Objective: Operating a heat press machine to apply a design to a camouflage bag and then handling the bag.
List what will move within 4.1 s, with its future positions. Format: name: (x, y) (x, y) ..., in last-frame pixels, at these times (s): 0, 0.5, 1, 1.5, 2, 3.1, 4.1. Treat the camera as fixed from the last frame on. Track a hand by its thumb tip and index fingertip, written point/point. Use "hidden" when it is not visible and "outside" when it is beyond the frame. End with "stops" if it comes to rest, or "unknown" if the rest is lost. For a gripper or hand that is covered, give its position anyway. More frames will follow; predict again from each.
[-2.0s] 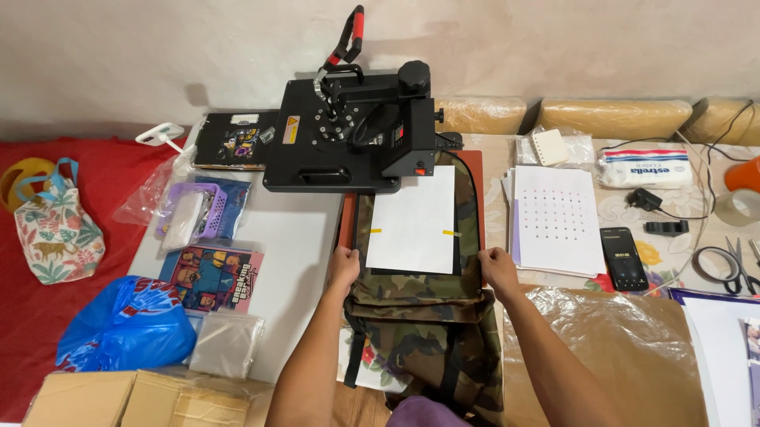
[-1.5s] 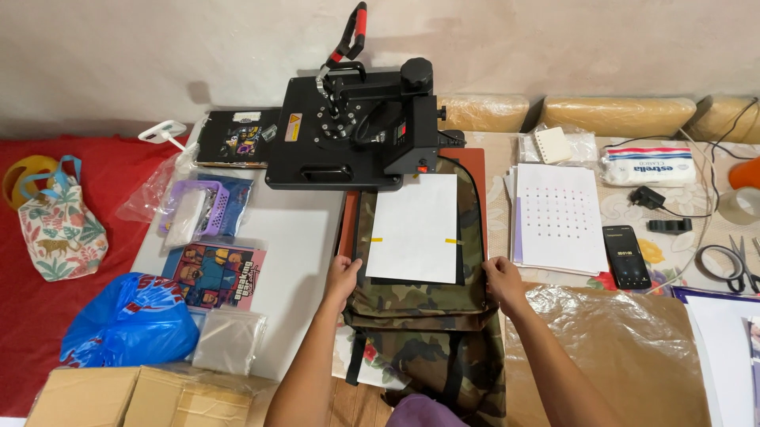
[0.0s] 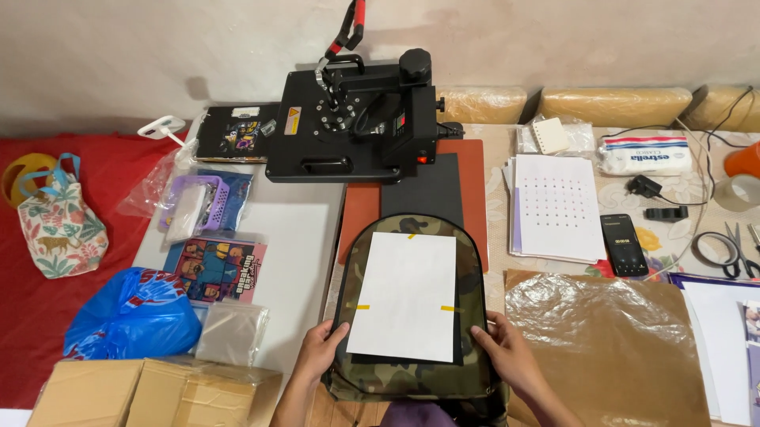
camouflage backpack: (412, 316) (393, 345) (394, 375) outside outside outside outside
printed transfer paper with yellow tape: (405, 297) (393, 331) (405, 354) (404, 369) hidden (400, 351) (440, 315)
left hand: (346, 324)/(345, 339) (326, 360)/(308, 377) (324, 390)/(301, 402) (303, 401)/(313, 399) (237, 408)/(261, 361) (296, 409)/(244, 379) outside
right hand: (474, 328)/(469, 319) (445, 415)/(452, 375) outside outside outside outside outside

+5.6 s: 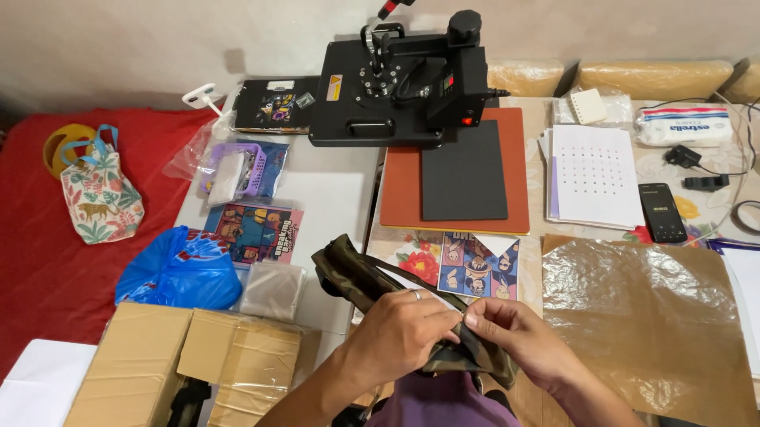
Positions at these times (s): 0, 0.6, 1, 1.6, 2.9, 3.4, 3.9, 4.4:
camouflage backpack: (410, 314) (412, 323) (418, 317) (424, 316) (367, 272) (369, 278) (350, 260) (358, 264)
left hand: (456, 326)/(445, 333) (457, 329)/(438, 340) (453, 328)/(453, 339) (442, 333)/(455, 342) (258, 222)/(276, 216) (422, 299)/(415, 286) (392, 274)/(381, 274) (356, 286)/(365, 253)
right hand: (466, 317)/(471, 334) (472, 316)/(475, 334) (482, 325)/(491, 345) (487, 349)/(493, 360) (474, 307)/(487, 312) (439, 282)/(442, 287) (445, 253)/(445, 255) (413, 258)/(416, 262)

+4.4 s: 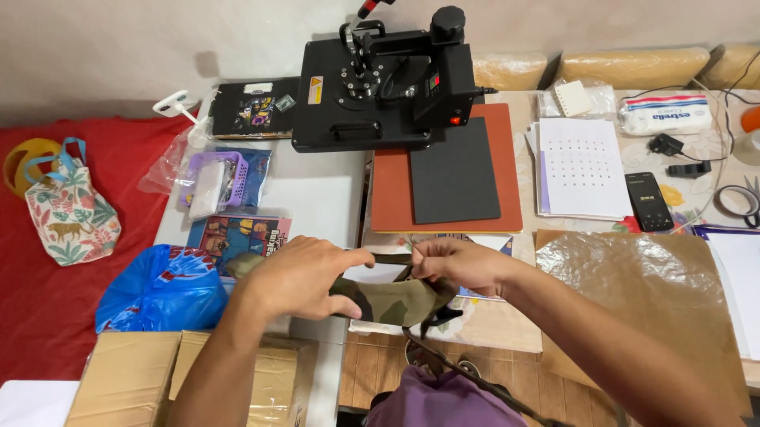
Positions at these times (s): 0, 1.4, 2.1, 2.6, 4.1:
camouflage backpack: (356, 288) (355, 257) (364, 243) (360, 242) (362, 271)
left hand: (356, 312)/(363, 276) (337, 225)/(332, 239) (343, 205)/(352, 199) (330, 201)/(337, 211) (360, 241)/(358, 236)
right hand: (413, 277)/(416, 281) (347, 204)/(353, 197) (341, 192)/(348, 186) (358, 174)/(364, 175) (374, 223)/(372, 228)

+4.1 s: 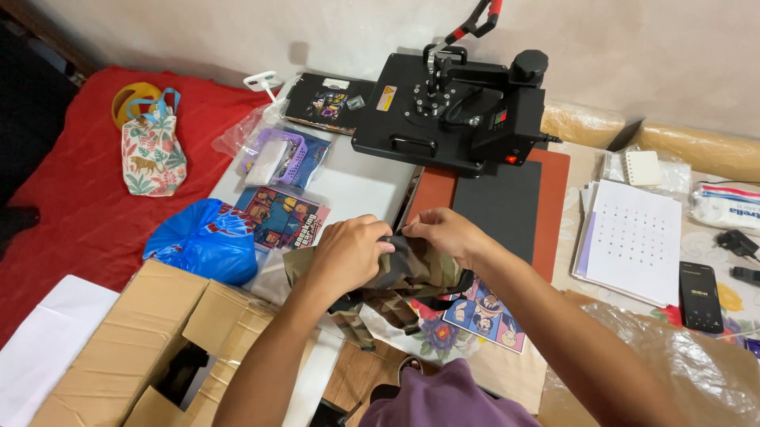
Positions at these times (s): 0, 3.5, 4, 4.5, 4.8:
camouflage backpack: (382, 275) outside stops
printed transfer paper with yellow tape: (489, 314) (489, 314) (497, 331) (508, 354) (475, 346)
left hand: (388, 246)/(388, 241) outside (285, 391)/(276, 385) (457, 344)/(456, 280) (434, 350)/(446, 346)

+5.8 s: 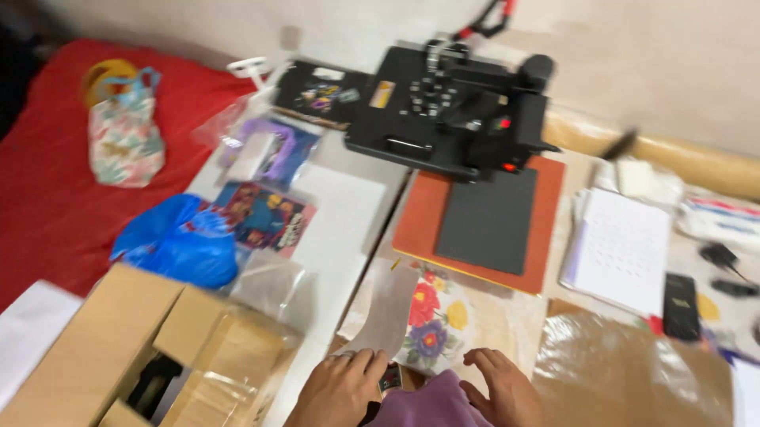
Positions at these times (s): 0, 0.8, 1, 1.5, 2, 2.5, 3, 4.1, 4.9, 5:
printed transfer paper with yellow tape: (382, 320) outside outside outside outside outside outside hidden hidden hidden
brown glossy protective sheet: (629, 377) (629, 377) (629, 377) (629, 377) (629, 377) (646, 403) (647, 410) (610, 345) stops
cardboard box: (160, 362) (160, 362) (160, 362) (160, 362) (160, 362) (160, 362) (160, 362) (160, 362) (134, 398) (128, 400)
left hand: (377, 387)/(379, 363) outside outside (741, 418)/outside outside/(549, 415) (558, 384)/(541, 362) (544, 367)/(530, 360) (381, 377)/(380, 378) (174, 396)/(174, 416) (191, 415)/outside
right hand: (460, 385)/(465, 366) outside outside outside outside outside outside (505, 279)/(526, 282) (234, 334)/(225, 322) (210, 338)/(204, 329)

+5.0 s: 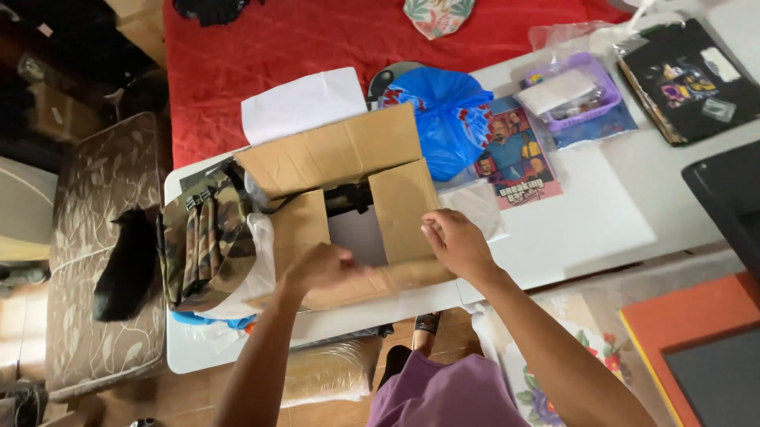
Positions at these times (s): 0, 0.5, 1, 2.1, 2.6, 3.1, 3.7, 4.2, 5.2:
cardboard box: (347, 216) (350, 243) (345, 229) (370, 238) (378, 243) (412, 303) stops
camouflage backpack: (354, 225) (354, 225) (361, 231) (369, 225) (302, 227) (431, 254) hidden outside outside
left hand: (372, 269)/(352, 277) (390, 317)/(380, 315) (395, 274)/(381, 248) (416, 211)/(414, 217) (252, 203)/(253, 210) (312, 120)/(326, 149) unknown
right hand: (424, 230)/(424, 218) (381, 297)/(381, 281) (421, 281)/(432, 246) (429, 299)/(456, 264) (435, 299)/(458, 269) (462, 332)/(488, 265) outside outside outside

